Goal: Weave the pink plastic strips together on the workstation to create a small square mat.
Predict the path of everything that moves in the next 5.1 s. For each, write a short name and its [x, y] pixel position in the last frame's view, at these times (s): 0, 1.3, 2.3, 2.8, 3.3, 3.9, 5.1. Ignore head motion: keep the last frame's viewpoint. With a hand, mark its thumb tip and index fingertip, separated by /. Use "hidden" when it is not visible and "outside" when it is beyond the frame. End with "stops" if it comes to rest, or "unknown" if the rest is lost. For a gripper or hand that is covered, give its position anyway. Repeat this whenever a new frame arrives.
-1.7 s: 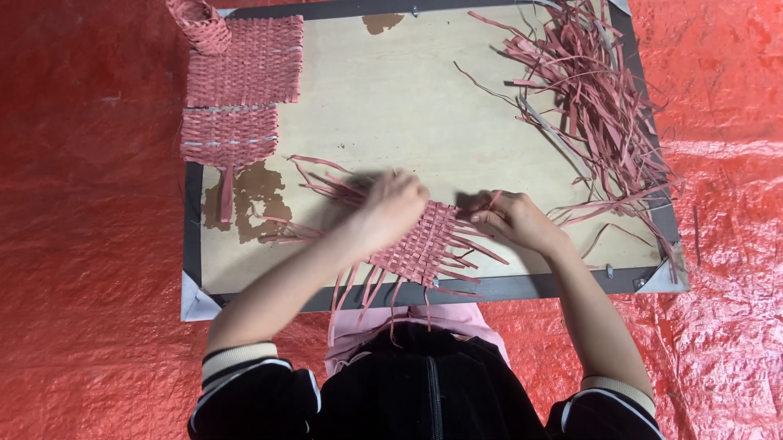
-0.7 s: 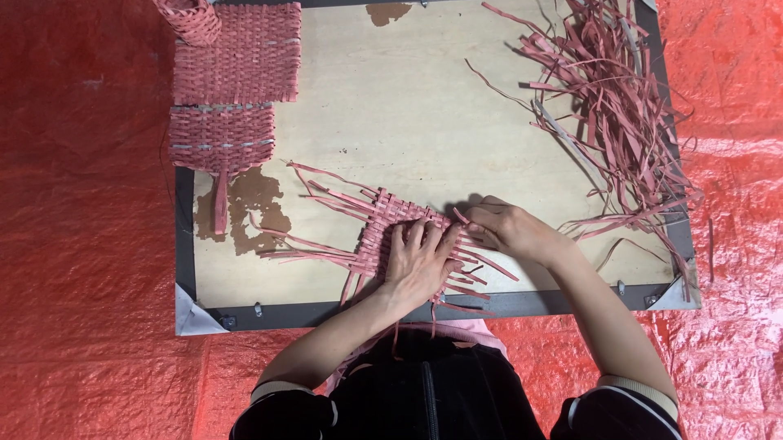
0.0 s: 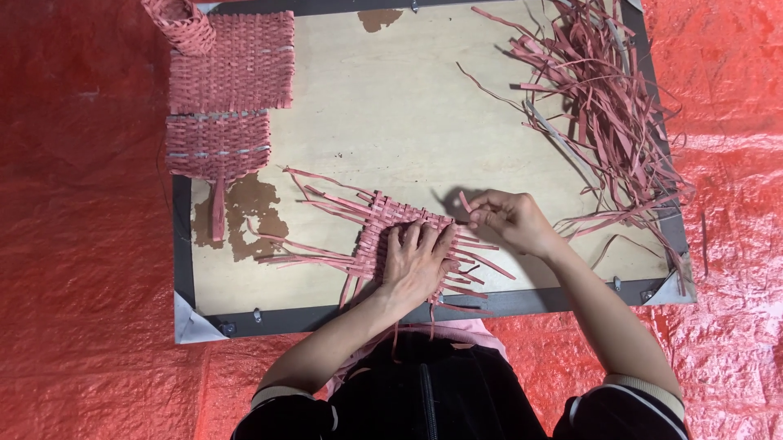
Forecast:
right hand: [470, 215]/[465, 211] [486, 223]/[490, 230] [471, 221]/[473, 228] [462, 225]/[466, 222] [469, 224]/[466, 221] [468, 227]/[451, 218] [466, 231]/[461, 227]

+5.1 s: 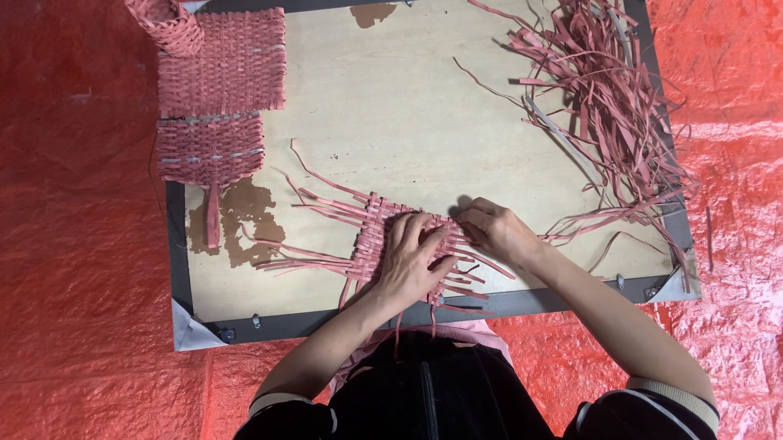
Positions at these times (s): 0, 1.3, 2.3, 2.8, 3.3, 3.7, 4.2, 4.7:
left hand: [455, 258]/[443, 233] [442, 258]/[427, 218] [440, 253]/[421, 210] [429, 251]/[420, 216] [430, 254]/[416, 215] stops
right hand: [461, 227]/[456, 223] [457, 231]/[438, 226] [454, 227]/[448, 219] [451, 229]/[442, 221] [457, 225]/[448, 216] [456, 224]/[448, 217] [447, 228]/[442, 222] [441, 228]/[444, 219]

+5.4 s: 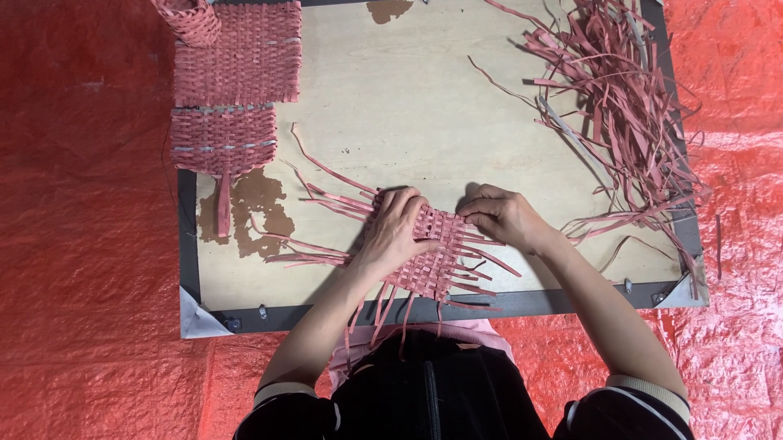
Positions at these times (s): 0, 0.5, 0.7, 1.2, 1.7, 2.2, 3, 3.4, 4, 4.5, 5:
left hand: [441, 249]/[422, 208] [441, 247]/[423, 204] [442, 250]/[425, 196] [399, 231]/[389, 212] [427, 274]/[407, 228] [428, 276]/[410, 229] [438, 247]/[430, 210] stops
right hand: [460, 221]/[456, 214] [459, 216]/[457, 214] [441, 206]/[434, 198] [437, 214]/[429, 204] [459, 222]/[450, 219] [468, 226]/[462, 226] [469, 232]/[462, 232] [467, 226]/[460, 228] [464, 221]/[461, 219] [468, 224]/[471, 219] [470, 224]/[454, 227]

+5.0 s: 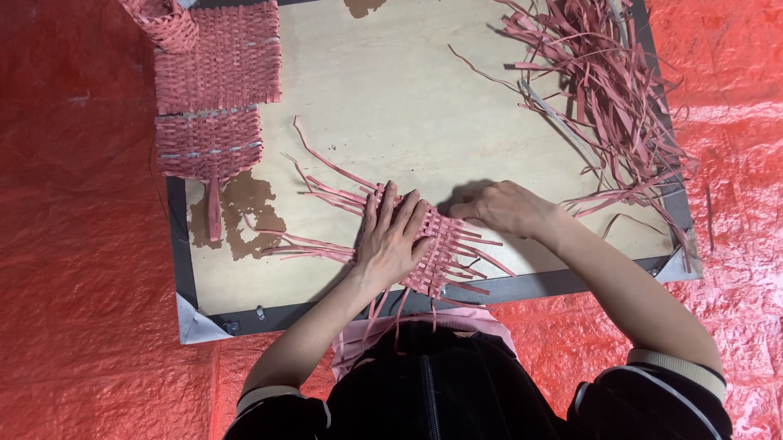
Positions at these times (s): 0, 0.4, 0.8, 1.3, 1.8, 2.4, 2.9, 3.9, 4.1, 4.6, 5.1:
small pink woven mat with loose strip ends: [407, 240] [408, 240] [409, 242] [408, 242] [409, 241] [404, 222] [395, 204] [386, 218] [384, 221] [357, 227] [367, 237]
left hand: [434, 239]/[425, 203] [433, 239]/[425, 203] [434, 241]/[425, 204] [435, 241]/[425, 203] [434, 239]/[428, 201] [427, 232]/[433, 180] [402, 241]/[405, 218] [426, 259]/[425, 222] [427, 265]/[430, 223] [359, 276]/[383, 253] [403, 276]/[389, 247]
right hand: [462, 214]/[446, 218] [459, 217]/[456, 217] [462, 221]/[467, 219] [470, 232]/[462, 230] [463, 222]/[454, 220] [459, 227]/[459, 220] [448, 233]/[439, 231] [434, 171]/[428, 154] [419, 156]/[423, 128] [415, 186]/[418, 177] [441, 274]/[446, 270]

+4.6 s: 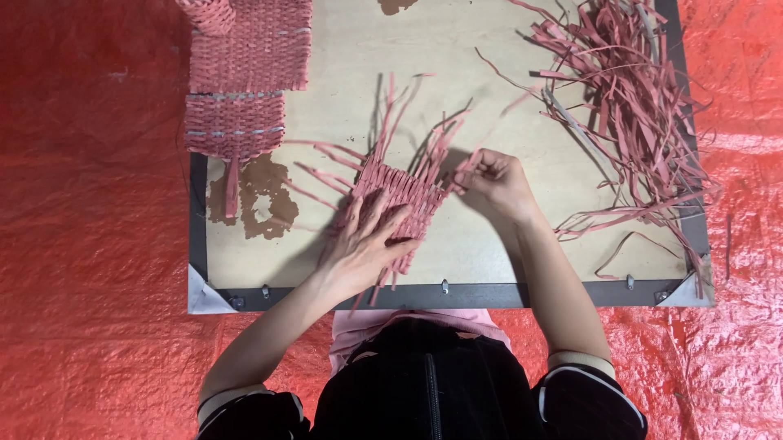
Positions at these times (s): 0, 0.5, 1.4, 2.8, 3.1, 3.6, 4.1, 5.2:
small pink woven mat with loose strip ends: [391, 215] [401, 226] [389, 222] [386, 225] [387, 228] [404, 194] stops
left hand: [387, 265]/[414, 244] [431, 269]/[420, 239] [421, 158]/[410, 162] [415, 154]/[412, 153] [420, 194]/[414, 160] [447, 179]/[452, 137] [436, 252]/[439, 241] [437, 256]/[425, 218]
right hand: [453, 180]/[458, 172] [473, 269]/[479, 265] [438, 253]/[438, 209] [434, 254]/[434, 211] [436, 258]/[434, 208] [443, 253]/[457, 205] [474, 262]/[459, 259] [458, 244]/[456, 246]

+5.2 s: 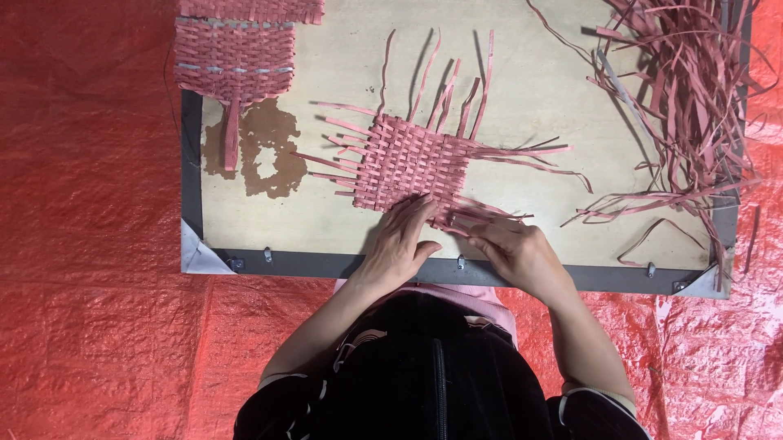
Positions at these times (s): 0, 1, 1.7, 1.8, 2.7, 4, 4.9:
small pink woven mat with loose strip ends: [410, 170] [410, 169] [406, 163] [395, 167] [402, 187] [404, 199] [404, 201]
left hand: [442, 244]/[434, 202] [443, 240]/[439, 204] [438, 205]/[441, 196] [440, 192]/[443, 185] [465, 212]/[471, 195] [469, 255]/[469, 212] [473, 254]/[464, 215]
right hand: [471, 238]/[469, 239] [488, 242]/[487, 236] [587, 263]/[589, 253] [648, 278]/[653, 261] [561, 263]/[575, 264] [493, 211]/[487, 204] [470, 216]/[466, 205]

